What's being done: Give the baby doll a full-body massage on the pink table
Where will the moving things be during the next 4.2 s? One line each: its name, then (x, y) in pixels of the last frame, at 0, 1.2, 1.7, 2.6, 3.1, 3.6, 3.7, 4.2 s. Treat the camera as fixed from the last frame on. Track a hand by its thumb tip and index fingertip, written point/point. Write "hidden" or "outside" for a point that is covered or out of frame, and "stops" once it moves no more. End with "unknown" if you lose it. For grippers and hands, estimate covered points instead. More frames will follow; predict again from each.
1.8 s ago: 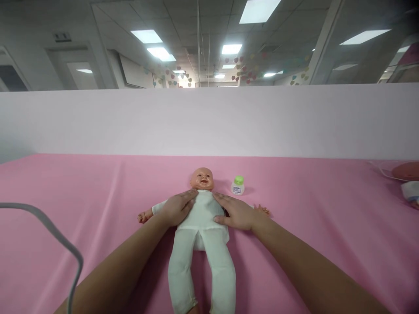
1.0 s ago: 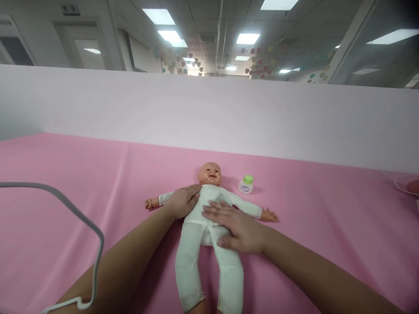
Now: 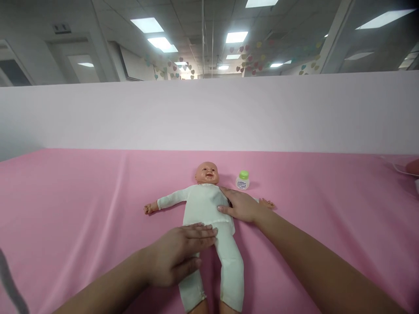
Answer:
left hand: (201, 267)/(224, 243) (200, 195)/(202, 187) (200, 197)/(203, 188) (203, 247)/(219, 227) (202, 197)/(202, 187) stops
right hand: (218, 209)/(215, 189) (217, 304)/(191, 245) (209, 213)/(208, 191) (214, 203)/(217, 186) (212, 203)/(218, 187) (219, 301)/(193, 239) (211, 273)/(193, 227) (214, 201)/(219, 191)

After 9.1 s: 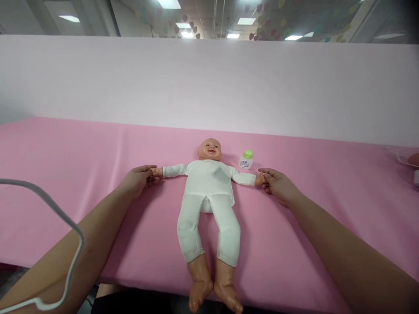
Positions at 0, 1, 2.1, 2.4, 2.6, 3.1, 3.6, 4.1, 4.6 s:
left hand: (155, 172)/(156, 168) (155, 171)/(158, 170) (159, 173)/(158, 169) (162, 176)/(158, 172) (161, 172)/(157, 173) (159, 175)/(158, 169) (161, 173)/(157, 170) (174, 164)/(168, 157) (198, 184)/(208, 180)
right hand: (260, 172)/(258, 172) (260, 172)/(258, 173) (262, 174)/(262, 172) (262, 177)/(262, 173) (260, 176)/(262, 177) (262, 174)/(261, 172) (257, 179)/(258, 178) (250, 169)/(252, 163) (219, 190)/(207, 186)

